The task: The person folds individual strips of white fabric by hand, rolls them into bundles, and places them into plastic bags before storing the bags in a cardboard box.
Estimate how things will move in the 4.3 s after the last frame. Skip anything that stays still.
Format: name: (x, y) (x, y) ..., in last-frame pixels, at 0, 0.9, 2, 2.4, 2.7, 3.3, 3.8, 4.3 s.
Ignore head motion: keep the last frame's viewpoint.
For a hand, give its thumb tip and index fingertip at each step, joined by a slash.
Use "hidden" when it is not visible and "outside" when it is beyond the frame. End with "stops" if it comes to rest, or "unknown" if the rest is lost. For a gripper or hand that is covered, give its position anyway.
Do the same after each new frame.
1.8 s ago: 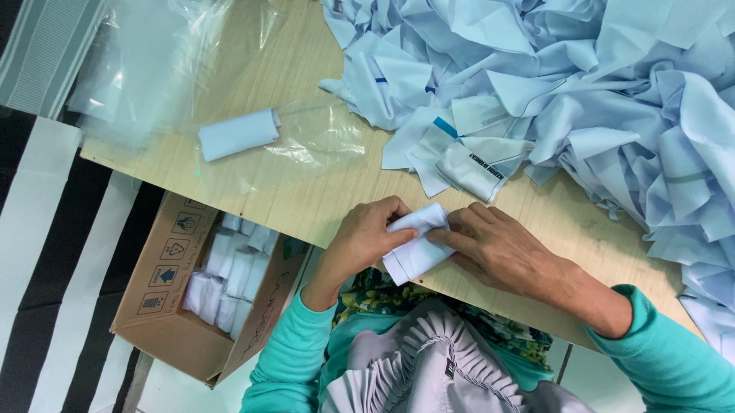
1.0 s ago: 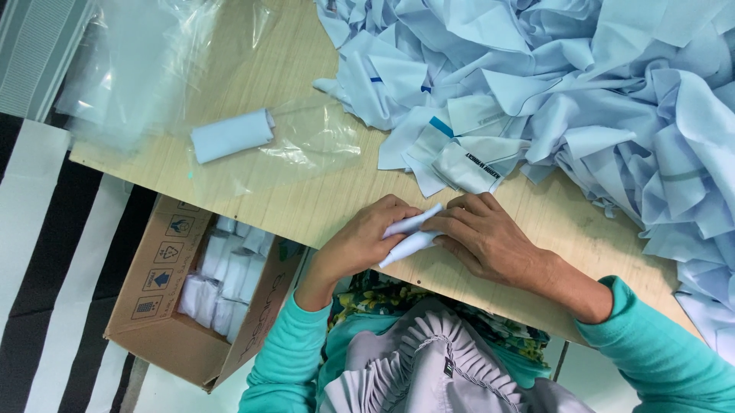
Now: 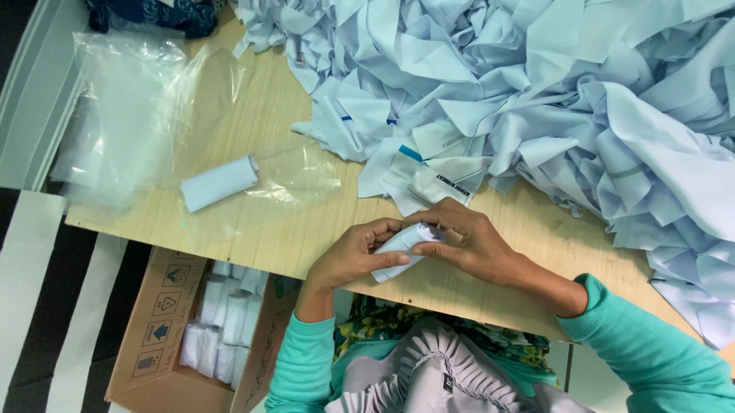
rolled white fabric bundle: (401, 250) (403, 235) (405, 239) (392, 241) (348, 238) (310, 227) stops
left hand: (411, 259)/(417, 230) (409, 249)/(401, 208) (413, 246)/(398, 196) (395, 249)/(370, 193) (337, 240)/(311, 200) (316, 227)/(312, 212) (312, 221)/(306, 207) (318, 219)/(310, 206)
right hand: (414, 250)/(409, 215) (417, 233)/(432, 200) (396, 220)/(399, 189) (396, 227)/(392, 203) (360, 236)/(362, 215) (328, 226)/(336, 220) (327, 218)/(329, 214) (324, 228)/(329, 208)

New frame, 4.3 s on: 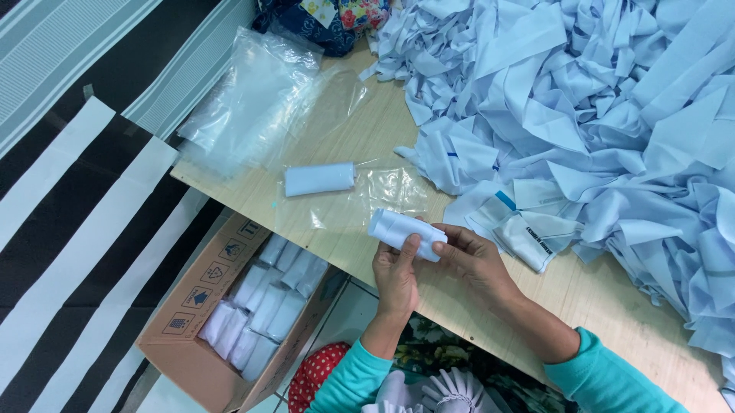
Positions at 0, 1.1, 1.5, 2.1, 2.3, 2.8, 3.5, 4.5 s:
rolled white fabric bundle: (408, 234) (444, 269) (471, 220) (484, 208) (486, 208) (490, 207) (468, 215) (422, 228)
rolled white fabric bundle: (319, 179) (319, 179) (319, 179) (339, 188) (344, 194) (355, 202) (355, 206) (364, 209)
clear plastic bag: (351, 196) (351, 196) (351, 196) (373, 208) (378, 212) (386, 220) (391, 225) (389, 228)
left hand: (420, 234)/(411, 220) (448, 279)/(443, 254) (401, 207)/(392, 194) (417, 231)/(413, 229) (420, 237)/(418, 234) (435, 247)/(433, 244) (367, 213)/(351, 195) (403, 259)/(364, 196)
right hand: (427, 243)/(426, 227) (446, 267)/(449, 258) (477, 216)/(484, 213) (493, 201)/(499, 197) (496, 201)/(503, 197) (497, 200)/(509, 191) (476, 211)/(486, 197) (435, 217)/(449, 211)

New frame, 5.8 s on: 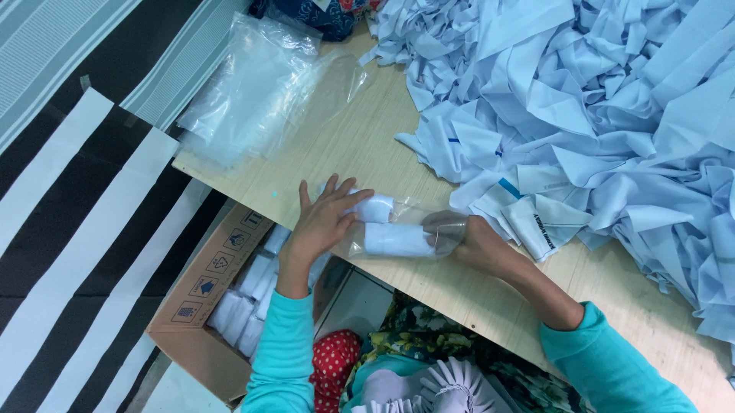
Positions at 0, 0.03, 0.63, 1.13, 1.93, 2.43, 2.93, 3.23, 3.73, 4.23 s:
rolled white fabric bundle: (399, 240) (398, 240) (383, 242) (370, 243) (347, 237) (371, 240) (379, 240) (393, 253) (478, 225) (504, 243)
rolled white fabric bundle: (363, 206) (363, 206) (370, 209) (372, 214) (367, 215) (381, 215) (399, 211) (393, 226) (445, 220) (464, 236)
clear plastic bag: (394, 226) (394, 226) (399, 229) (396, 234) (387, 244) (408, 241) (423, 230) (427, 231) (472, 182) (480, 198)
left hand: (354, 215)/(372, 193) (355, 214)/(371, 193) (364, 212)/(369, 193) (372, 210)/(378, 198) (361, 218)/(377, 196) (399, 246)/(377, 207) (421, 218)/(433, 191) (430, 222)/(428, 209) (456, 196)/(425, 196) (482, 220)/(479, 213)
right hand: (440, 241)/(426, 223) (442, 242)/(424, 223) (420, 246)/(413, 237) (416, 262)/(418, 255) (432, 291)/(452, 278) (476, 272)/(459, 274) (494, 229)/(484, 233) (507, 209)/(497, 206) (486, 231)/(497, 184) (494, 223)/(490, 211)

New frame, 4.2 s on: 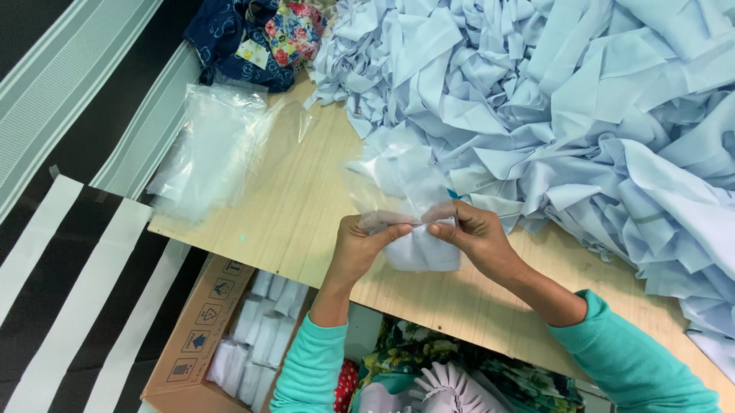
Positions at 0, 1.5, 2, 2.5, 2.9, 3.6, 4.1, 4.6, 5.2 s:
rolled white fabric bundle: (440, 245) (494, 324) (450, 259) (413, 207) (398, 228) (397, 236) (401, 240) stops
rolled white fabric bundle: (404, 245) (458, 300) (412, 257) (383, 211) (369, 234) (369, 246) stops
clear plastic bag: (411, 209) (509, 285) (438, 219) (403, 229) (394, 272) (396, 275) (390, 251) stops
left hand: (415, 228)/(413, 223) (479, 298)/(486, 284) (432, 251)/(430, 233) (385, 238)/(391, 229) (375, 275)/(388, 275) (376, 298)/(384, 291) (358, 272)/(374, 277) (362, 258)/(370, 264) (362, 258)/(370, 270)
right hand: (428, 229)/(423, 219) (511, 223)/(499, 206) (508, 188)/(487, 161) (422, 230)/(416, 219) (418, 263)/(405, 264) (425, 283)/(409, 276) (435, 246)/(437, 261) (424, 242)/(429, 211) (382, 291)/(368, 264)

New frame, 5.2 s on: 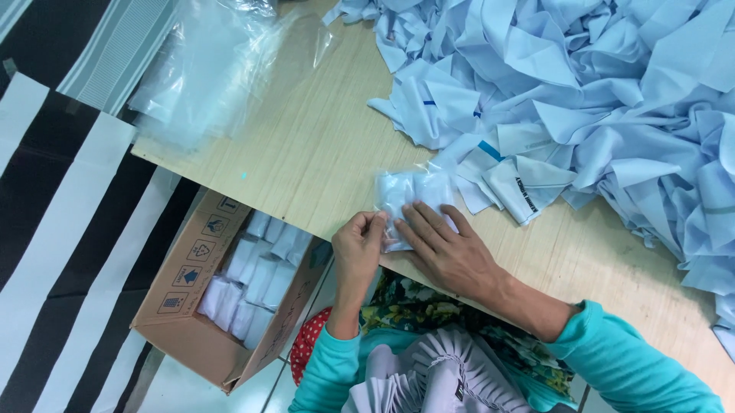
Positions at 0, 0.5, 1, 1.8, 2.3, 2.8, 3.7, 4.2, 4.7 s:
rolled white fabric bundle: (434, 202) (425, 211) (374, 269) (262, 293) (248, 327) (240, 320) (240, 306) (227, 303) hidden
rolled white fabric bundle: (397, 205) (386, 217) (347, 264) (236, 275) (229, 313) (224, 307) (216, 296) (208, 295) hidden
clear plastic bag: (415, 206) (405, 215) (361, 263) (248, 283) (238, 320) (232, 313) (227, 300) (216, 298) hidden
left hand: (382, 214)/(389, 227) (352, 226)/(363, 220) (352, 268)/(340, 242) (241, 288)/(236, 282) (229, 324)/(224, 324) (227, 318)/(218, 318) (233, 315)/(238, 303) (217, 301)/(224, 293) (270, 267)/(280, 260)
right hand: (402, 252)/(392, 223) (408, 247)/(382, 223) (385, 286)/(351, 262) (239, 269)/(244, 246) (244, 305)/(227, 295) (240, 312)/(226, 311) (252, 302)/(235, 303) (247, 296)/(237, 289) (494, 302)/(473, 278)

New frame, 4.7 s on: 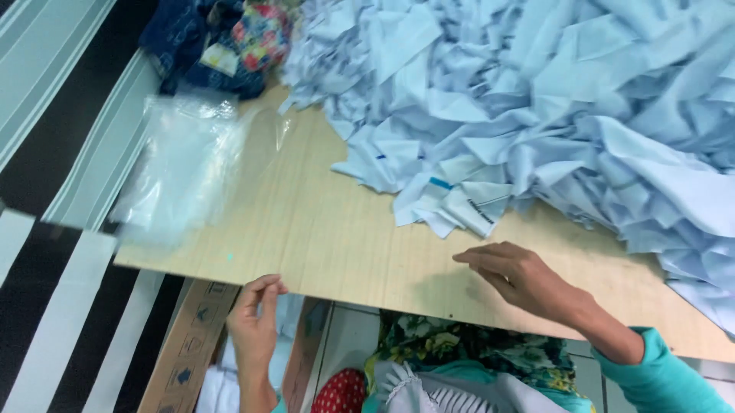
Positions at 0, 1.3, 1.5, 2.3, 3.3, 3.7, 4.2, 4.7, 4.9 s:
long white fabric strip: hidden hidden (591, 124) (602, 116) (674, 121) (649, 118) (652, 157) (687, 186) (684, 190)
white fabric strip: hidden hidden hidden hidden hidden hidden (553, 132) (521, 148) (469, 158)
left hand: (271, 287)/(278, 280) (508, 129)/(522, 118) (512, 118)/(520, 105) (489, 111)/(488, 119) (518, 137)/(522, 123) (505, 148)/(488, 150) (554, 157)/(554, 148) (492, 160)/(493, 137) (441, 139)/(430, 125)
right hand: (476, 272)/(455, 256) (675, 105)/(708, 80) (598, 128)/(611, 115) (720, 111)/(700, 115) (595, 124)/(609, 103) (633, 122)/(632, 120) (718, 180)/(718, 178) outside outside

